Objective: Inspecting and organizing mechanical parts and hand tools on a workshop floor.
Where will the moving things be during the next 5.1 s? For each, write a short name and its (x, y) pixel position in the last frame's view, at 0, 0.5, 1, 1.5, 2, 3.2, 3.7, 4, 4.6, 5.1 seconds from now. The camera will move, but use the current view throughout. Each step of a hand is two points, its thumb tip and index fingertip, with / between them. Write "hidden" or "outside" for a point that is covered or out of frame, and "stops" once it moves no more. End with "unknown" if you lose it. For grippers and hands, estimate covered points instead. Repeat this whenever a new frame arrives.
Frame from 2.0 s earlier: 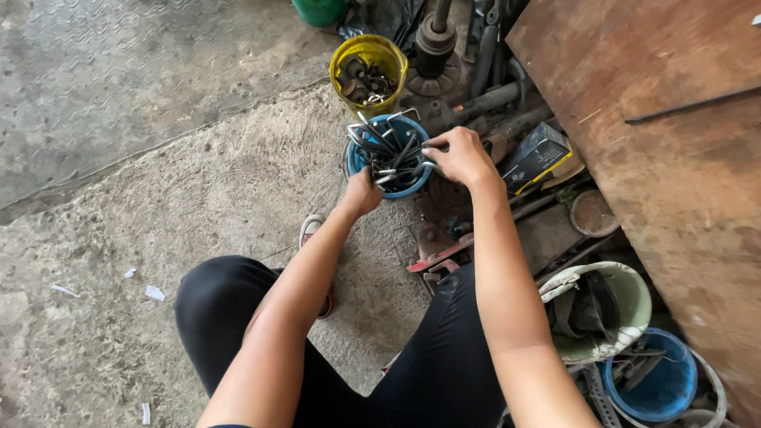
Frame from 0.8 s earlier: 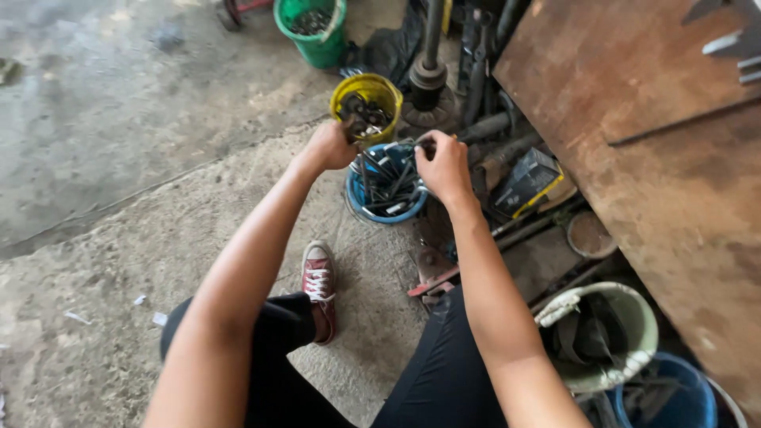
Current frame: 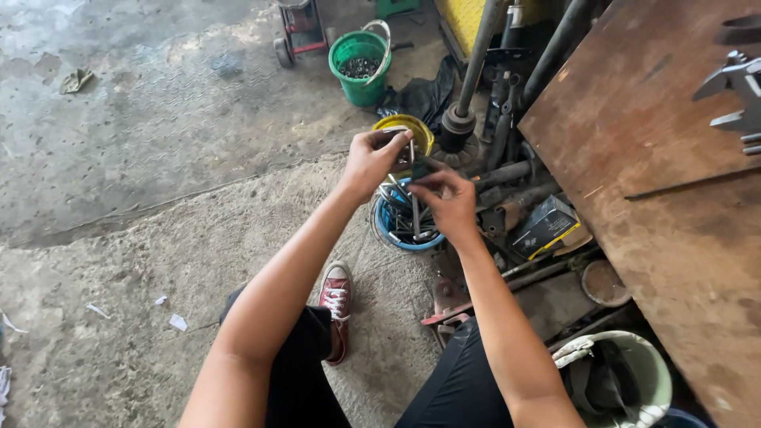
dark green scouring pad: (423, 175) (446, 180) (440, 189) (431, 194) (434, 197) (444, 188) (453, 180) (460, 171) (522, 165) (455, 165)
long steel hex key: (414, 184) (433, 183) (446, 200) (418, 157) (416, 145) (425, 129) (410, 191) (411, 190) (472, 173) (405, 181)
left hand: (408, 132)/(411, 137) (422, 136)/(425, 137) (433, 156)/(437, 151) (409, 116)/(412, 116) (407, 106)/(416, 113) (427, 133)/(428, 111) (436, 197)/(430, 197) (433, 192)/(439, 185) (438, 186)/(435, 179) (410, 202)/(411, 197)
right hand: (411, 188)/(416, 181) (437, 176)/(441, 176) (449, 182)/(440, 175) (436, 182)/(428, 179) (440, 186)/(431, 185) (433, 190)/(436, 180) (465, 175)/(463, 167) (467, 173)/(466, 164) (529, 163)/(534, 154) (445, 164)/(448, 151)

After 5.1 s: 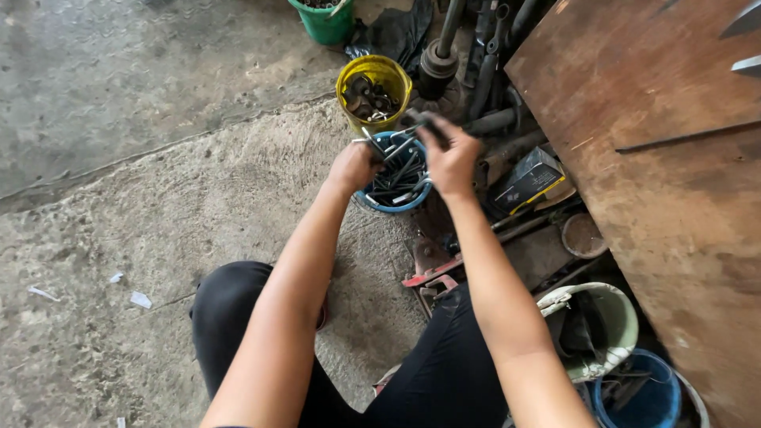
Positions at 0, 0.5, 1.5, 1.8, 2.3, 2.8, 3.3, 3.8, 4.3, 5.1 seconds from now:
dark green scouring pad: (430, 128) (385, 160) (411, 146) (410, 150) (389, 159) (412, 132) (475, 114) (474, 115) (475, 111) (437, 101)
large silver hex key: hidden hidden (366, 143) (370, 142) (378, 120) (384, 111) (428, 115) (450, 123) (434, 126) (420, 130)
left hand: (380, 168)/(382, 162) (384, 171)/(380, 172) (362, 143)/(349, 144) (368, 140)/(358, 132) (374, 102)/(374, 96) (371, 85)/(367, 77) (351, 101)/(360, 95) (395, 158)/(396, 163) (414, 198)/(414, 209) (405, 200)/(408, 211)
right hand: (419, 128)/(422, 113) (382, 161)/(379, 149) (399, 149)/(405, 138) (400, 150)/(401, 146) (392, 152)/(390, 151) (424, 124)/(416, 121) (482, 116)/(483, 104) (474, 112)/(472, 102) (452, 126)/(458, 96) (445, 135)/(437, 112)

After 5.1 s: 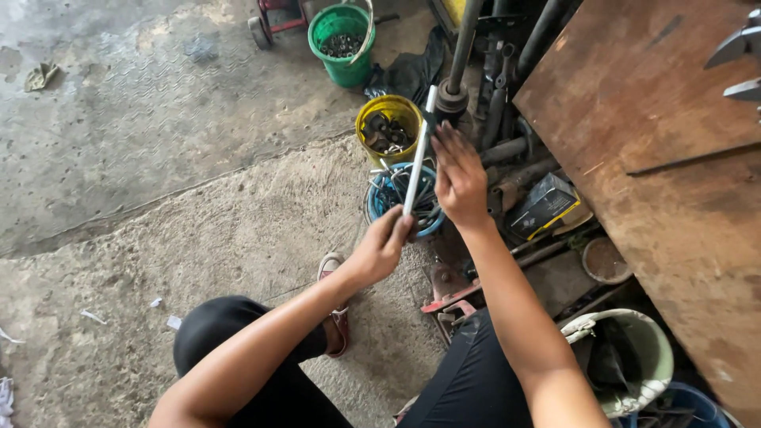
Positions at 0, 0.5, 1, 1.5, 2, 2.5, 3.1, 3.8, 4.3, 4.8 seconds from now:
dark green scouring pad: (433, 125) (441, 119) (438, 106) (447, 83) (453, 68) (463, 4) (431, 29) (487, 24) (497, 54) (476, 39)
large silver hex key: (420, 152) (425, 143) (442, 98) (440, 102) (441, 104) (439, 75) (436, 58) (489, 38) (486, 71) (457, 80)
left hand: (407, 216)/(411, 227) (408, 200)/(410, 174) (420, 147)/(430, 131) (412, 151)/(433, 138) (419, 148)/(421, 158) (413, 126)/(423, 123) (399, 106)/(403, 106) (434, 89)/(438, 100) (443, 112)/(452, 126) (416, 120)/(426, 132)
right hand: (442, 156)/(433, 135) (447, 145)/(433, 122) (453, 127)/(432, 101) (474, 108)/(438, 85) (474, 97)/(445, 67) (472, 37)/(450, 7) (437, 74)/(417, 42) (497, 73)/(467, 39) (502, 107)/(479, 59) (472, 75)/(459, 44)

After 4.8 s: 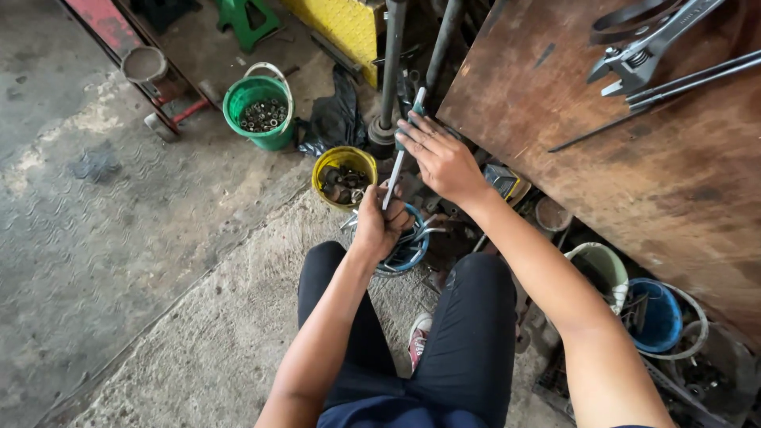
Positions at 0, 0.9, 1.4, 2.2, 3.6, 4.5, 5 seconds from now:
dark green scouring pad: (410, 126) (370, 141) (389, 123) (394, 144) (439, 122) (435, 134) (428, 163)
large silver hex key: (403, 150) (368, 155) (378, 161) (393, 148) (415, 146) (414, 161) (406, 181)
left hand: (385, 187)/(397, 193) (352, 191)/(367, 200) (362, 196)/(376, 204) (372, 184)/(382, 190) (389, 188)/(386, 195) (402, 188)/(410, 193) (403, 202)/(397, 204)
right hand: (416, 149)/(400, 133) (383, 157)/(361, 149) (410, 141)/(378, 128) (397, 164)/(378, 152) (444, 109)/(440, 102) (444, 133)/(446, 122) (420, 166)/(421, 161)

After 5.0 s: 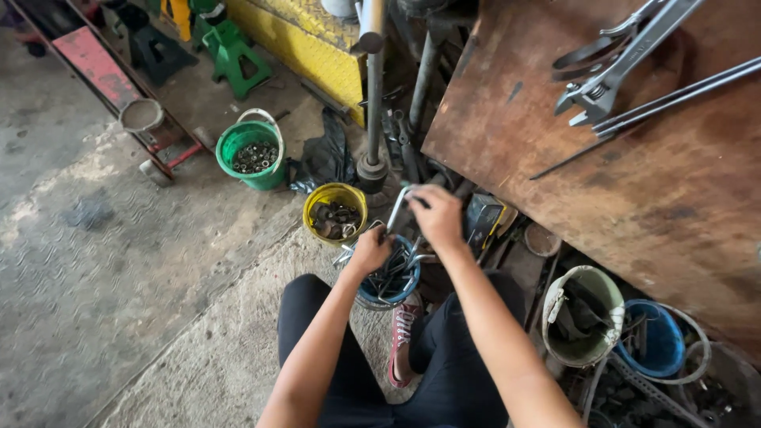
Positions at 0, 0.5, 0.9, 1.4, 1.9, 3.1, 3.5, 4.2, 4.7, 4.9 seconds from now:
dark green scouring pad: (417, 196) (388, 244) (391, 236) (397, 235) (371, 233) (384, 219) (415, 193) (380, 202) (383, 208) (356, 224)
large silver hex key: (395, 214) (380, 250) (375, 230) hidden hidden hidden hidden hidden hidden hidden
long silver hex key: hidden hidden hidden hidden (379, 256) (341, 222) (392, 236) (369, 209) (373, 218) (353, 206)
left hand: (396, 233)/(391, 235) (387, 260)/(383, 255) (371, 269)/(369, 263) (380, 260)/(374, 254) (350, 223)/(348, 230) (293, 210)/(299, 224) (377, 260)/(380, 273) (361, 239)/(371, 249) (364, 247)/(372, 258) (347, 235)/(356, 245)
right hand: (409, 199)/(410, 194) (393, 247)/(393, 244) (394, 240)/(391, 235) (401, 236)/(399, 233) (363, 231)/(359, 233) (372, 223)/(370, 214) (406, 188)/(407, 180) (372, 212)/(371, 198) (378, 202)/(378, 193) (353, 225)/(353, 220)

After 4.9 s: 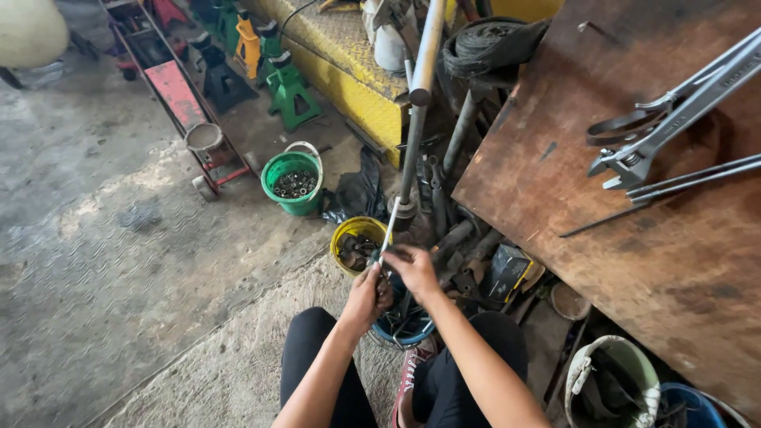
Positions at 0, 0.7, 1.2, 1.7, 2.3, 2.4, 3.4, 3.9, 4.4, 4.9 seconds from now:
dark green scouring pad: (386, 256) (386, 277) (423, 224) (447, 196) (420, 236) (415, 243) (394, 276) (378, 257) (374, 275) (381, 287)
long silver hex key: (386, 238) (371, 273) (404, 237) (435, 228) (409, 256) (404, 261) hidden hidden hidden hidden
long steel hex key: hidden hidden hidden hidden hidden hidden hidden (368, 251) (384, 290) (390, 287)
left hand: (377, 265)/(384, 276) (354, 272)/(355, 262) (399, 247)/(396, 249) (433, 235)/(434, 256) (406, 266)/(405, 273) (400, 275)/(391, 276) (375, 284)/(368, 283) (363, 234)/(357, 242) (354, 229)/(349, 245) (348, 244)/(349, 239)
right hand: (384, 256)/(384, 251) (380, 280)/(373, 273) (412, 224)/(414, 217) (446, 193)/(441, 188) (418, 239)/(413, 226) (414, 246)/(408, 234) (403, 283)/(389, 280) (372, 254)/(371, 246) (368, 270)/(367, 276) (376, 272)/(375, 286)

